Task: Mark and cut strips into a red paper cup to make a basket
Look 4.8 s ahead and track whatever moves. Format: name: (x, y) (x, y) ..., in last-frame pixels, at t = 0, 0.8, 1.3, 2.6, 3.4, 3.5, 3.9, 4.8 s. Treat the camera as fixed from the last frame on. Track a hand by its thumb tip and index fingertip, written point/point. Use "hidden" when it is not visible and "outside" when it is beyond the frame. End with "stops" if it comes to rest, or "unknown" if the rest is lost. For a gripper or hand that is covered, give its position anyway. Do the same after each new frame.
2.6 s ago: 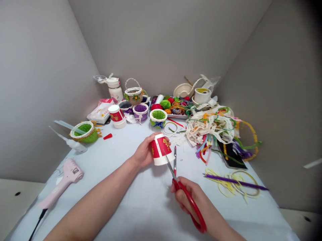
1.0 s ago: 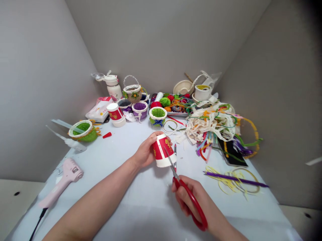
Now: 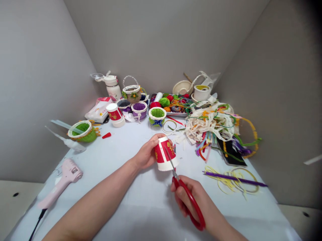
red and white paper cup: (165, 154) (167, 155) (168, 156) (168, 155) (152, 136) (153, 137) (154, 139) (160, 145)
left hand: (160, 140)/(166, 138) (162, 141)/(167, 139) (163, 143)/(169, 140) (164, 142)/(169, 139) (145, 125)/(152, 122) (146, 126)/(153, 122) (150, 130)/(154, 123) (160, 139)/(161, 127)
right hand: (172, 182)/(174, 193) (173, 181)/(174, 192) (172, 180)/(174, 191) (170, 178)/(178, 190) (170, 213)/(165, 189) (173, 213)/(166, 190) (176, 199)/(171, 196) (179, 192)/(172, 194)

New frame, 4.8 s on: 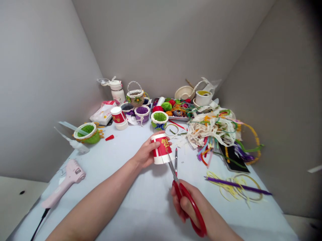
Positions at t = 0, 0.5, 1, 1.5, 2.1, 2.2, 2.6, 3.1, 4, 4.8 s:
red and white paper cup: (162, 149) (162, 149) (162, 149) (162, 149) (162, 149) (162, 149) (164, 152) (165, 153) (168, 157) (167, 154)
left hand: (162, 143)/(163, 131) (162, 144)/(163, 132) (162, 143)/(164, 132) (163, 144)/(164, 132) (163, 144)/(164, 133) (163, 144)/(164, 133) (164, 146)/(165, 135) (167, 148)/(167, 138) (170, 155)/(171, 142) (166, 148)/(168, 137)
right hand: (180, 195)/(173, 198) (180, 194)/(174, 197) (181, 194)/(174, 197) (180, 192)/(175, 196) (179, 187)/(176, 199) (176, 187)/(176, 199) (179, 189)/(175, 199) (179, 188)/(176, 199) (182, 186)/(175, 195) (173, 185)/(176, 197)

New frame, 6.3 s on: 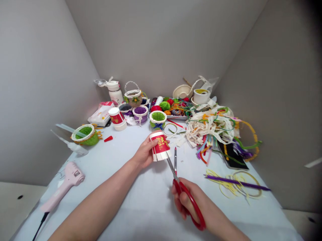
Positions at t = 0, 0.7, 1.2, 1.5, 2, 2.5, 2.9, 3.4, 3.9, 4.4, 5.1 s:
red and white paper cup: (160, 146) (161, 147) (161, 147) (161, 147) (161, 147) (161, 147) (164, 152) (165, 152) (168, 157) (169, 158) (154, 140)
left hand: (159, 139)/(161, 133) (161, 141)/(162, 133) (161, 140)/(162, 135) (161, 140)/(161, 134) (162, 141)/(161, 134) (162, 141)/(161, 133) (165, 145)/(164, 136) (167, 147)/(165, 137) (170, 153)/(169, 140) (172, 155)/(170, 142) (153, 133)/(155, 130)
right hand: (179, 190)/(173, 196) (178, 189)/(174, 196) (178, 189)/(174, 196) (178, 189)/(174, 196) (178, 187)/(177, 197) (178, 185)/(177, 197) (180, 187)/(175, 196) (178, 186)/(176, 196) (179, 184)/(177, 194) (178, 184)/(176, 194) (165, 194)/(176, 202)

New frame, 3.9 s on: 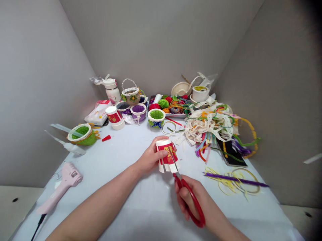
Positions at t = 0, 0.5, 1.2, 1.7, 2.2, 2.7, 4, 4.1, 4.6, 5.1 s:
red and white paper cup: (167, 156) (168, 157) (153, 139) (153, 140) (155, 144) (157, 147) stops
red-handled scissors: (181, 181) (181, 181) (176, 190) (178, 190) (178, 190) (178, 188) stops
left hand: (169, 152)/(168, 139) (171, 154)/(169, 140) (151, 132)/(154, 128) (150, 132)/(153, 127) (156, 137)/(157, 133) (159, 140)/(158, 133) (161, 141)/(159, 135) stops
right hand: (178, 183)/(176, 193) (177, 183)/(176, 193) (164, 193)/(175, 201) (176, 193)/(172, 198) (178, 192)/(171, 198) (178, 191)/(171, 197) (178, 190)/(171, 196) (178, 191)/(171, 195) (177, 189)/(171, 195) (177, 188)/(174, 197)

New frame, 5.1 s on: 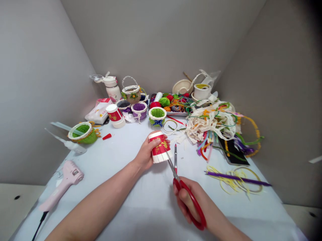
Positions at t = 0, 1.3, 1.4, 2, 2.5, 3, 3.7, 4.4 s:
red and white paper cup: (159, 147) (164, 151) (165, 152) (166, 152) (165, 152) stops
left hand: (162, 139)/(161, 134) (162, 140)/(164, 135) (164, 141)/(165, 136) (164, 141)/(166, 136) (164, 142)/(166, 137) (163, 141)/(166, 137) (165, 142)/(168, 138) (167, 148)/(167, 139)
right hand: (179, 187)/(175, 196) (182, 187)/(173, 194) (183, 185)/(174, 193) (181, 184)/(176, 193) (183, 184)/(174, 194) (186, 183)/(174, 193) stops

